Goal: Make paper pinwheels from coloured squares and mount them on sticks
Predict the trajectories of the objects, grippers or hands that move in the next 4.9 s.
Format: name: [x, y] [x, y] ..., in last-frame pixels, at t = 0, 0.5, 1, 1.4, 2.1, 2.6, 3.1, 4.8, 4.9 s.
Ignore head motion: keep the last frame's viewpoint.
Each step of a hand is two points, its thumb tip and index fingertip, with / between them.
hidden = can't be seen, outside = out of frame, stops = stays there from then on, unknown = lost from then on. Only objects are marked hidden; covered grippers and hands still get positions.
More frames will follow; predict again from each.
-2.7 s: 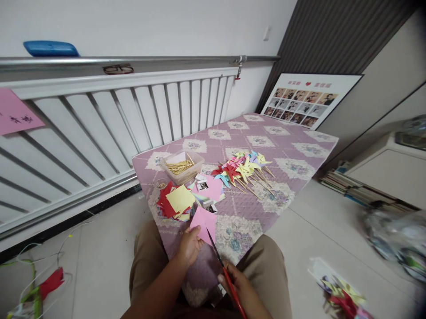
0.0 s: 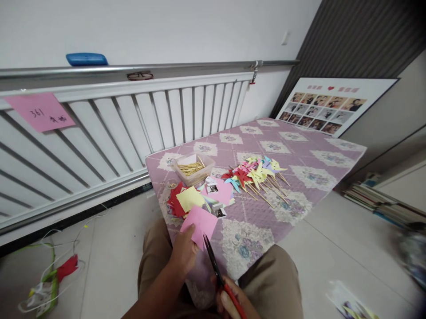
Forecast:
pink paper square: [199, 226] [203, 229] [203, 228] [203, 228] [207, 243] [211, 257] [221, 246] [201, 227] [201, 227]
red-handled scissors: hidden hidden [222, 276] [222, 276] [221, 281] [240, 264] [244, 261] hidden [221, 273]

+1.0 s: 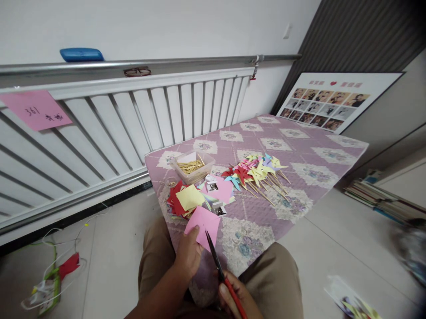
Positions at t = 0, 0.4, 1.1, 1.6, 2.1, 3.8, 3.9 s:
pink paper square: [203, 227] [203, 227] [207, 242] [211, 256] [222, 244] [201, 225] [201, 225]
red-handled scissors: [222, 275] [223, 275] [221, 280] [241, 263] [245, 260] hidden [222, 272]
right hand: [219, 284]/[213, 288] [217, 283]/[213, 284] [219, 302]/[212, 280] [229, 260]/[229, 245] [231, 250]/[234, 245] unknown

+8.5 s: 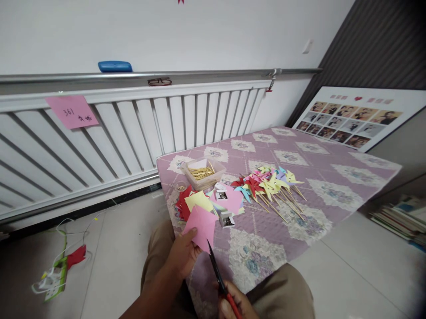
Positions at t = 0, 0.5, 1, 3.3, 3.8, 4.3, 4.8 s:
pink paper square: [200, 227] [204, 231] [206, 231] [214, 251] [213, 250] [212, 248] [209, 244]
red-handled scissors: hidden hidden [226, 282] [258, 241] [258, 242] [256, 242] [257, 248]
left hand: [198, 229]/[199, 223] [203, 232]/[203, 227] [204, 233]/[204, 228] [213, 245]/[211, 244] unknown

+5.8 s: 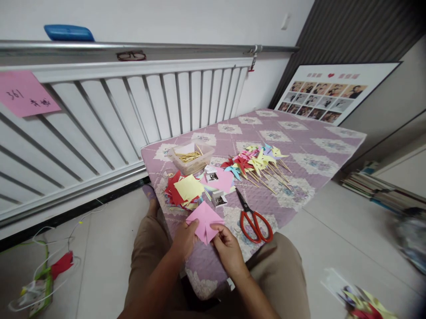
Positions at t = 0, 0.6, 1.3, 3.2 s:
left hand: [201, 219]/[205, 219] [193, 214]/[200, 212] [189, 210]/[204, 218] [200, 217]/[202, 221]
right hand: [213, 235]/[211, 228] [214, 236]/[211, 231] [216, 237]/[213, 236] [220, 233]/[218, 228]

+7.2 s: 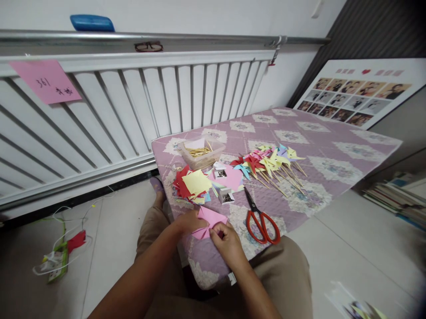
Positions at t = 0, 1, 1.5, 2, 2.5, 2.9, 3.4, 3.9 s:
pink paper square: [209, 221] [210, 222] [214, 238] [215, 238] [219, 228] [216, 230] [216, 230] [212, 232]
right hand: [212, 229]/[215, 239] [215, 225]/[217, 231] [215, 238]/[213, 236] [213, 238]/[211, 238] [220, 227]/[216, 223] [217, 229]/[215, 226] [216, 230]/[213, 227] [220, 238]/[225, 218]

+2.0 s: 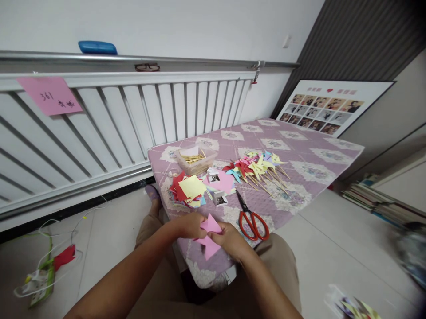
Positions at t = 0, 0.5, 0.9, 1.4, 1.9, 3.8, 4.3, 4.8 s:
pink paper square: [210, 235] [214, 226] [212, 227] stops
left hand: [202, 235]/[201, 231] [203, 230]/[200, 229] [213, 231]/[213, 227] [213, 228]/[211, 229] [210, 226]/[208, 227] [213, 230]/[208, 235] stops
right hand: [209, 235]/[207, 235] [214, 224]/[211, 222] [212, 226]/[210, 225] [211, 227]/[209, 225] [215, 233]/[219, 215] [212, 235]/[216, 244] stops

